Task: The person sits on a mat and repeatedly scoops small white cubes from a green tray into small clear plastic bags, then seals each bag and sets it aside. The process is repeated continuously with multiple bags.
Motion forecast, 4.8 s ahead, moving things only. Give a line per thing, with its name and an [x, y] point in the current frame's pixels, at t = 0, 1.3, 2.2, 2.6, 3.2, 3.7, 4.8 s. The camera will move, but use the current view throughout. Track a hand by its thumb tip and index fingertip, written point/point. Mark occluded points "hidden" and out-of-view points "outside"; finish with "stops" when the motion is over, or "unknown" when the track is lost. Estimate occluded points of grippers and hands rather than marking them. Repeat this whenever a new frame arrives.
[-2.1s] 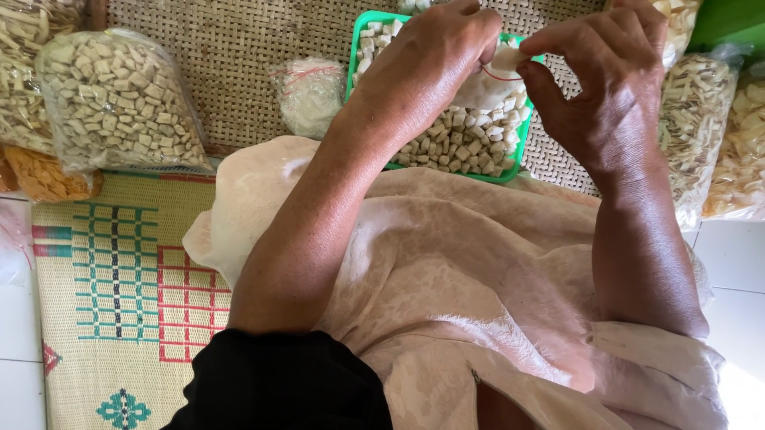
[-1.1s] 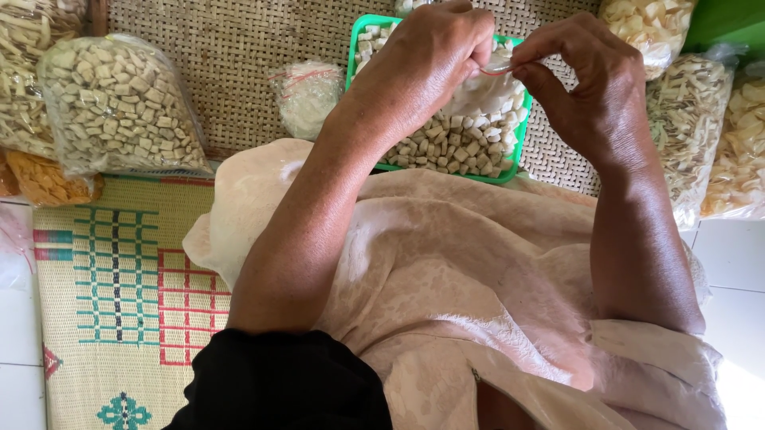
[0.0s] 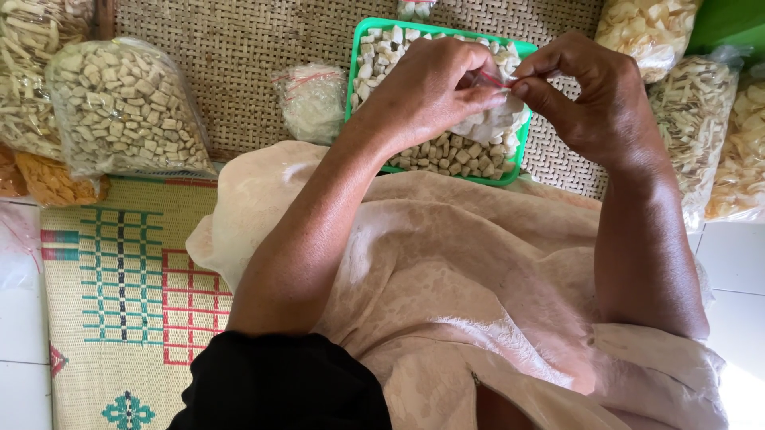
small clear zip bag with red seal: [493, 110] [506, 93] [517, 82] [513, 74] [510, 68] [529, 32] outside
left hand: [502, 99]/[492, 92] [515, 55]/[515, 57] [529, 52]/[525, 53] [522, 42]/[517, 42] [516, 34]/[514, 36] outside [223, 110]/[226, 70]
right hand: [515, 81]/[521, 78] [535, 52]/[536, 47] [547, 52]/[548, 50] [561, 44]/[556, 41] [562, 49]/[561, 29] [587, 11]/[591, 13] outside

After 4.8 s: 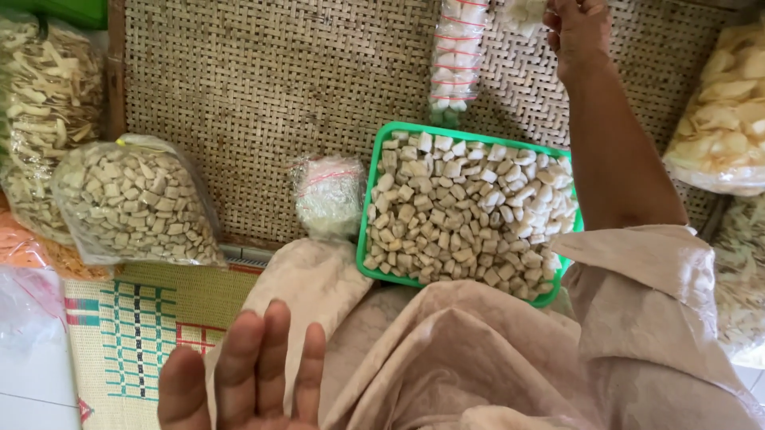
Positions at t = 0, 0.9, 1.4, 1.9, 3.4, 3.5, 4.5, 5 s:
small clear zip bag with red seal: [524, 12] hidden hidden [503, 14] stops
small clear zip bag with red seal: hidden hidden hidden hidden hidden hidden [380, 212] [494, 359]
left hand: outside/[186, 363] [172, 395]/[196, 347] [160, 366]/[132, 290] [298, 186]/[309, 170] [324, 193]/[324, 191] [325, 191]/[323, 193] [390, 219]/[366, 222] [463, 318]/[449, 350]

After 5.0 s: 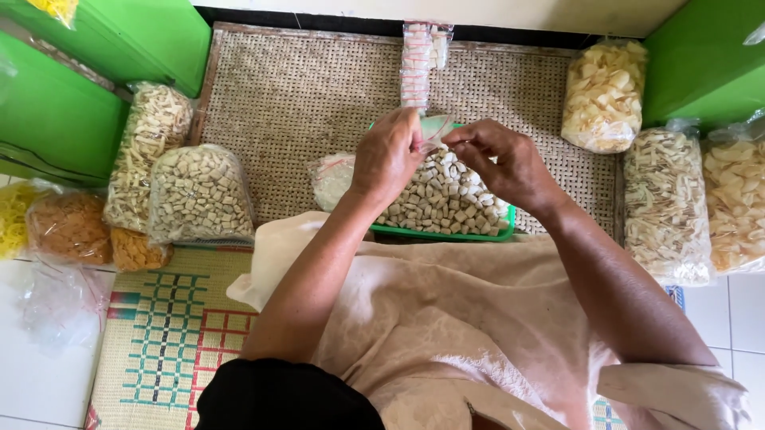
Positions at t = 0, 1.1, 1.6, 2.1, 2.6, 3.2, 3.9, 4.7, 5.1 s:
small clear zip bag with red seal: [435, 130] [469, 144] [475, 133] [465, 158] [475, 146] [435, 116] [439, 124] [450, 131] [454, 140]
left hand: [424, 148]/[413, 142] [462, 159]/[448, 153] [437, 140]/[441, 133] [453, 160]/[459, 134] [451, 161]/[452, 160] [411, 128]/[411, 116] [406, 134]/[413, 128] [424, 143]/[429, 131] [424, 148]/[433, 145]
right hand: [459, 149]/[450, 139] [487, 139]/[483, 134] [502, 127]/[504, 127] [466, 142]/[470, 143] [471, 169]/[456, 163] [453, 150]/[438, 153] [392, 201]/[385, 200] [471, 141]/[469, 135] [468, 119]/[462, 119]

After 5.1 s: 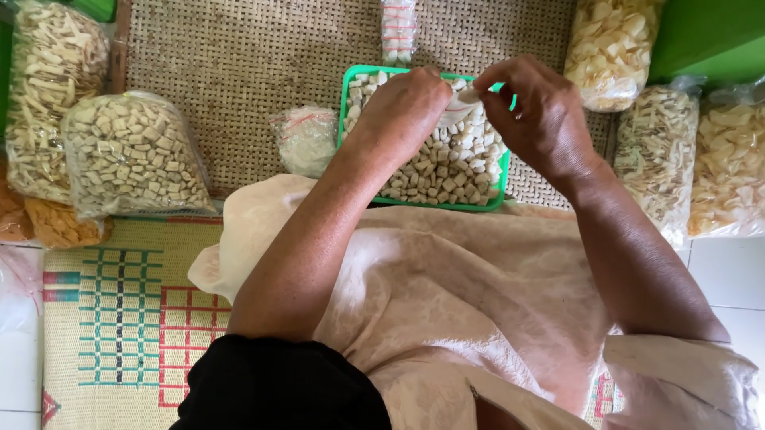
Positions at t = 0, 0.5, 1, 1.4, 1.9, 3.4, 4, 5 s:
small clear zip bag with red seal: [458, 107] [465, 106] [477, 84] [479, 85] [482, 84] [460, 77] [458, 85] [464, 106]
left hand: [420, 115]/[432, 113] [436, 114]/[441, 109] [450, 80]/[454, 95] [448, 78]/[455, 89] [455, 82]/[466, 89] [407, 82]/[432, 88] [431, 89]/[433, 95] [430, 102]/[437, 109]
right hand: [485, 88]/[479, 89] [494, 81]/[488, 81] [480, 113]/[484, 95] [471, 111]/[467, 90] [461, 104]/[453, 89] [459, 162]/[461, 155] [505, 57]/[514, 45] [499, 90]/[461, 85]

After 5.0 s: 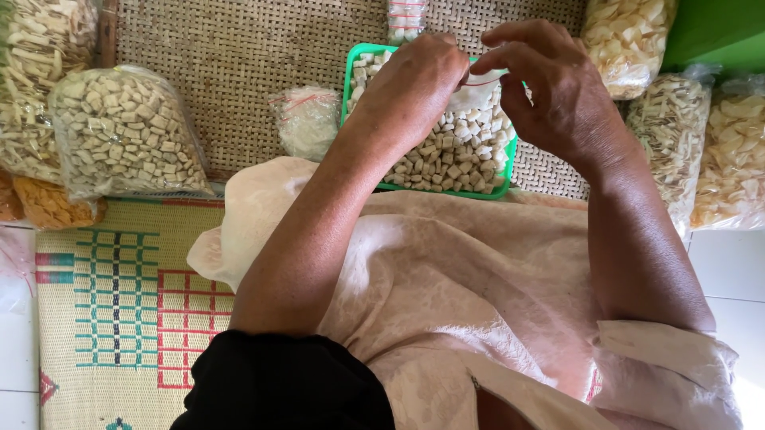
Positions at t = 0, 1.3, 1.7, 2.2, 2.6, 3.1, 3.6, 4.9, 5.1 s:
small clear zip bag with red seal: [477, 91] [485, 68] [489, 74] [485, 76] [471, 61] [468, 59] [470, 63] [456, 70] [452, 66]
left hand: [441, 86]/[448, 94] [455, 59]/[457, 79] [461, 58]/[462, 81] [450, 69]/[456, 85] [432, 53]/[436, 76] [407, 67]/[434, 72] [412, 65]/[437, 74] [407, 67]/[431, 76] [403, 68]/[426, 74]
right hand: [518, 75]/[479, 68] [461, 104]/[459, 93] [455, 102]/[447, 84] [463, 105]/[452, 95] [488, 120]/[472, 111] [484, 137]/[483, 121] [474, 142]/[468, 128] [457, 139]/[451, 133] [454, 147]/[449, 134]

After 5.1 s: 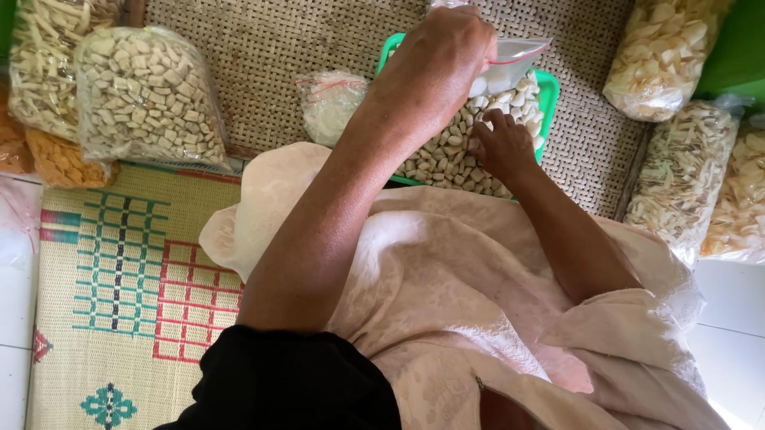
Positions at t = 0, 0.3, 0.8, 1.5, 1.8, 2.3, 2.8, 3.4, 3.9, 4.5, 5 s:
small clear zip bag with red seal: [508, 66] [512, 71] [506, 73] [517, 73] [525, 86] [529, 107] [534, 93] [554, 80] [562, 77] [553, 64] [548, 65]
small white cube: hidden hidden hidden hidden [613, 46] [550, 80] hidden hidden hidden hidden hidden
left hand: [456, 62]/[480, 71] [460, 62]/[481, 75] [458, 68]/[487, 72] [475, 71]/[493, 75] [483, 85]/[497, 90] [496, 88]/[501, 106] [513, 86]/[516, 90] [529, 69]/[537, 79] [534, 66]/[540, 77] [521, 53]/[527, 71] [514, 56]/[522, 71]
right hand: [479, 148]/[476, 135] [474, 141]/[471, 131] [463, 147]/[451, 139] [512, 79]/[519, 64] [610, 56]/[636, 20] [549, 84]/[554, 71] [582, 79]/[593, 55] [537, 98]/[538, 83] [539, 103]/[530, 77] [518, 143]/[511, 137] [491, 155]/[479, 146]

